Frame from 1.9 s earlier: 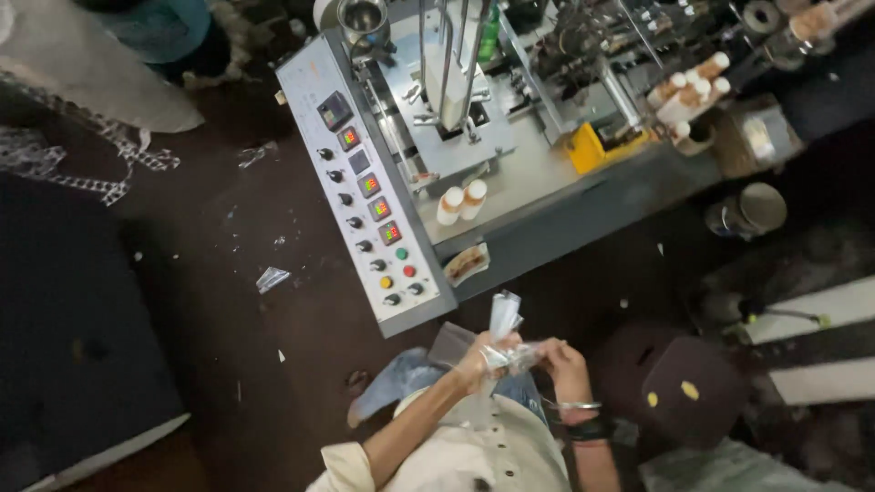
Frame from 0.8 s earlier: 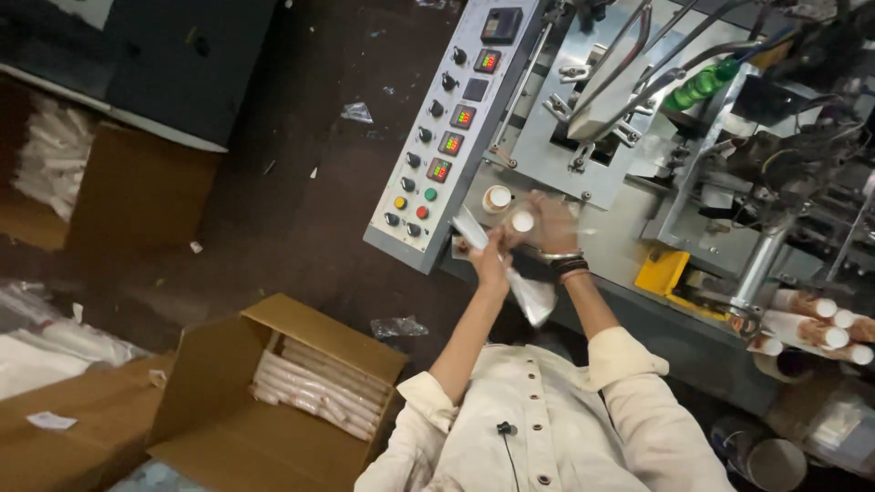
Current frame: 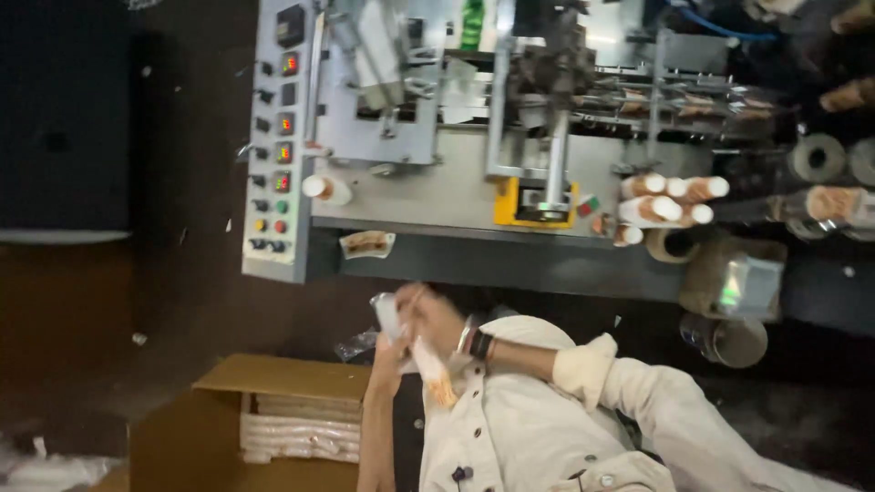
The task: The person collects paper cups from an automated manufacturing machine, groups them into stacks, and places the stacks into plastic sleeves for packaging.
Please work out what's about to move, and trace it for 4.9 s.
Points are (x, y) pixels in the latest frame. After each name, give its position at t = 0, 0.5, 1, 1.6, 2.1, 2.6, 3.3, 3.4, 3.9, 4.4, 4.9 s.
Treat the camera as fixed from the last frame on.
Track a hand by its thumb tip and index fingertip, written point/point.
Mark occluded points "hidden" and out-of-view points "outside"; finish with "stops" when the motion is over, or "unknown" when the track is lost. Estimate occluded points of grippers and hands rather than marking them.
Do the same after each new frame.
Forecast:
bundle of clear plastic sleeves: (388, 318) (423, 331) (451, 341) (442, 359) (438, 319) (397, 300) (315, 321) (304, 316) (272, 307) (264, 296) (291, 284)
stack of paper cups: (686, 215) (686, 215) (710, 208) (671, 262) (568, 285) (416, 331) (354, 273) (361, 245) (350, 211) (293, 208) (297, 204)
stack of paper cups: hidden hidden hidden hidden hidden hidden hidden hidden (271, 299) (265, 283) (310, 257)
right hand: (408, 315)/(402, 298) (634, 252)/(661, 243) (694, 204)/(721, 199) (655, 260)/(683, 252) (545, 297)/(548, 283) (448, 355)/(430, 332) (352, 273)/(357, 252) (352, 256)/(362, 232) (335, 225)/(350, 202) (295, 212)/(297, 185) (316, 262)/(336, 225)

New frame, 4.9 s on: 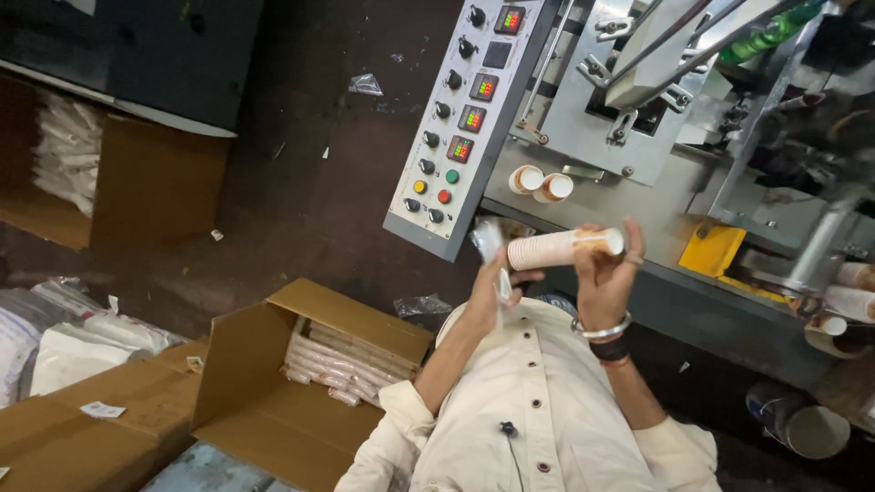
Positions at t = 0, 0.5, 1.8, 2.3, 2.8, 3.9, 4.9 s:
bundle of clear plastic sleeves: (494, 257) (475, 255) (523, 258) (540, 263) (534, 255) (531, 269) (436, 368)
stack of paper cups: (563, 247) (588, 207) (586, 189) (586, 189) (586, 189) (561, 251) (437, 411)
clear plastic sleeve: hidden hidden (557, 272) (565, 291) (567, 290) (561, 247) (432, 405)
left hand: (507, 251)/(532, 250) (508, 264)/(508, 250) (553, 284)/(549, 278) (552, 278)/(561, 282) (557, 277)/(558, 279) (545, 238)/(544, 240) (458, 367)/(439, 373)
right hand: (568, 254)/(602, 221) (568, 213)/(595, 193) (573, 278)/(573, 285) (588, 278)/(584, 283) (601, 267)/(590, 275) (572, 229)/(579, 219) (691, 315)/(687, 306)

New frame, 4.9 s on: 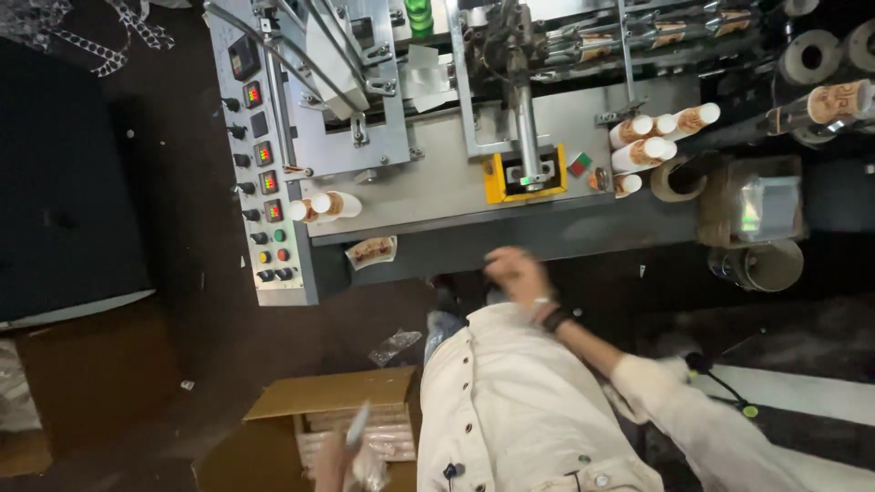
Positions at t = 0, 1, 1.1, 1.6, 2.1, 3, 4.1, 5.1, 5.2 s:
bundle of clear plastic sleeves: (357, 426) (410, 358) (396, 352) (363, 316) (333, 295) (296, 312) (398, 267) (391, 277) (389, 281)
stack of paper cups: (626, 184) (600, 242) (580, 249) (449, 291) (374, 264) (363, 211) (360, 194) stops
stack of paper cups: hidden hidden hidden hidden hidden (552, 187) (688, 127) (531, 239) (513, 236)
left hand: (375, 415)/(364, 430) (419, 365)/(410, 363) (409, 357)/(403, 355) (364, 315)/(384, 302) (339, 293)/(360, 292) (299, 305)/(324, 297) (422, 272)/(428, 269) (411, 275)/(419, 272) (403, 278)/(414, 272)
right hand: (496, 270)/(495, 263) (590, 241)/(613, 231) (565, 249)/(586, 239) (420, 316)/(414, 287) (350, 280)/(353, 254) (348, 236)/(359, 212) (660, 133)/(690, 125) (498, 242)/(505, 229) (480, 252)/(483, 236)

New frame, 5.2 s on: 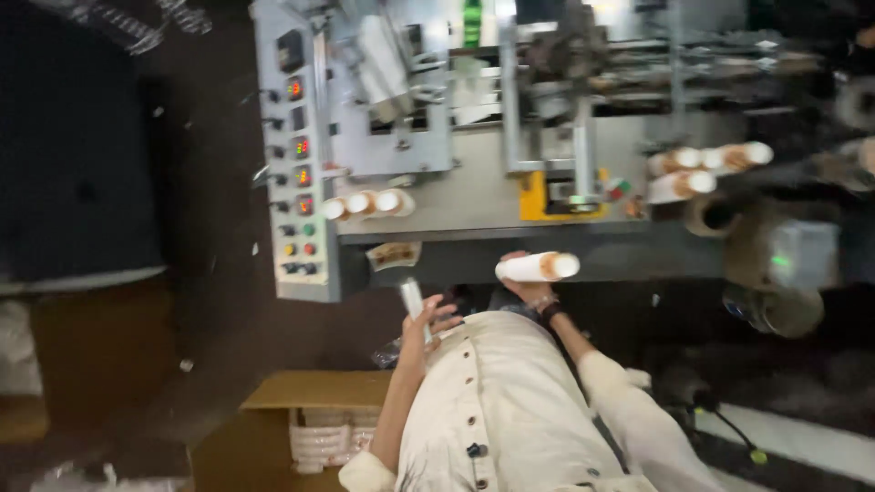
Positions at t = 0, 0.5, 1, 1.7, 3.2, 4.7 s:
bundle of clear plastic sleeves: (414, 303) (377, 323) (354, 331) (333, 337) (348, 321) (355, 302)
stack of paper cups: (537, 268) (416, 284) (382, 311) (390, 223) (400, 220) (400, 220)
stack of paper cups: hidden hidden hidden (383, 335) (428, 286) (425, 216)
left hand: (429, 302)/(439, 297) (381, 344)/(408, 307) (369, 358)/(377, 308) (359, 349)/(352, 311) (354, 315)/(381, 306) (367, 297)/(383, 288)
right hand: (502, 279)/(506, 263) (447, 257)/(442, 236) (403, 273)/(402, 265) (386, 235)/(399, 211) (406, 283)/(419, 257) (405, 225)/(415, 199)

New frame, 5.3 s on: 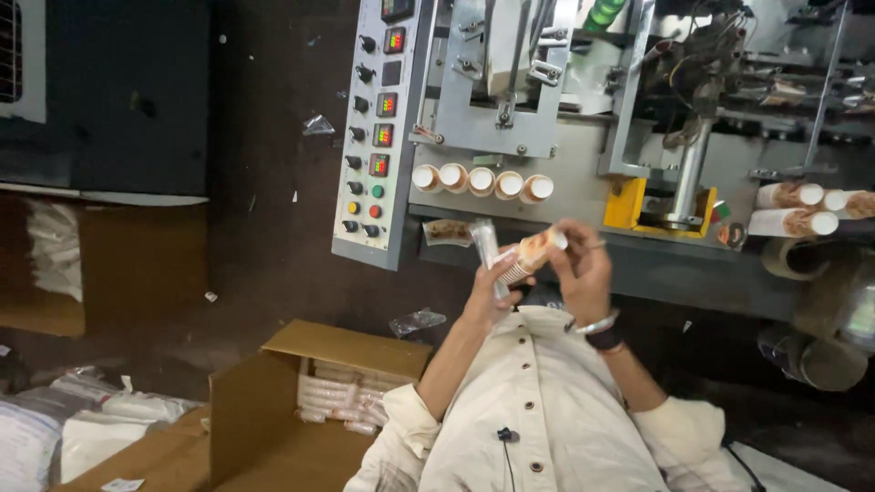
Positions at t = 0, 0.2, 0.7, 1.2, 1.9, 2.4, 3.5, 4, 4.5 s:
bundle of clear plastic sleeves: (488, 254) (469, 263) (500, 284) (628, 284) (657, 292) (592, 294) (579, 306) (504, 241) (516, 255)
stack of paper cups: (536, 190) (536, 190) (536, 190) (536, 190) (536, 190) (536, 190) (536, 190) (514, 198) (521, 324)
stack of paper cups: (530, 256) (504, 264) (531, 283) outside hidden hidden hidden hidden hidden
clear plastic sleeve: hidden hidden hidden hidden hidden (621, 308) (553, 338) (516, 206) (522, 323)
left hand: (508, 256)/(519, 246) (488, 262)/(502, 251) (513, 281)/(535, 277) (662, 321)/(643, 282) (651, 310)/(641, 264) (604, 308)/(605, 314) (578, 333)/(580, 325) (500, 207)/(499, 209) (538, 274)/(543, 267)
right hand: (554, 247)/(566, 223) (566, 206)/(595, 180) (569, 270)/(588, 233) (843, 271)/outside (727, 291)/(729, 276) (645, 292)/(640, 298) (579, 335)/(564, 325) (524, 184)/(515, 171) (545, 275)/(517, 286)

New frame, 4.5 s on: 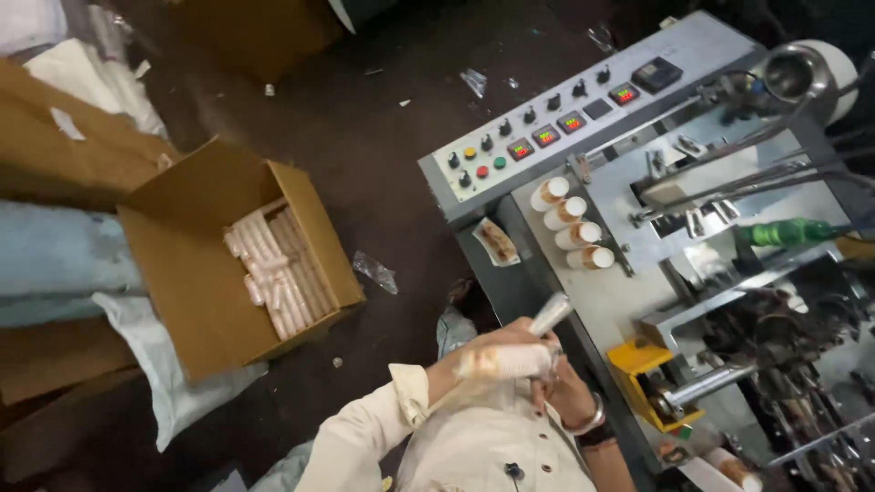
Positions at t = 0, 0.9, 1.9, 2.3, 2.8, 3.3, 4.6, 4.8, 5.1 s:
bundle of clear plastic sleeves: (547, 317) (359, 289) (582, 319) (575, 276) (578, 279) (583, 310) (552, 276) (547, 282) hidden
stack of paper cups: (589, 258) (589, 258) (589, 258) (589, 258) (589, 258) (589, 258) (515, 321) (498, 330) hidden
stack of paper cups: (505, 362) (283, 284) hidden hidden hidden hidden hidden hidden hidden
clear plastic sleeve: (510, 362) (283, 284) hidden hidden hidden hidden hidden hidden hidden
clear plastic sleeve: hidden hidden hidden (581, 320) (596, 316) (536, 340) (522, 318) (506, 329) hidden
left hand: (547, 345)/(554, 345) (357, 308)/(351, 292) (565, 337)/(572, 295) (577, 293)/(577, 307) (591, 310)/(590, 311) (564, 322)/(560, 325) (556, 301)/(555, 306) (538, 314)/(537, 313) (477, 327)/(474, 323)
right hand: (566, 351)/(534, 337) (530, 325)/(514, 325) (585, 322)/(584, 314) (603, 321)/(605, 314) (615, 311)/(607, 300) (561, 330)/(555, 331) (595, 303)/(581, 298) (546, 315)/(556, 299) (691, 475)/(693, 463)

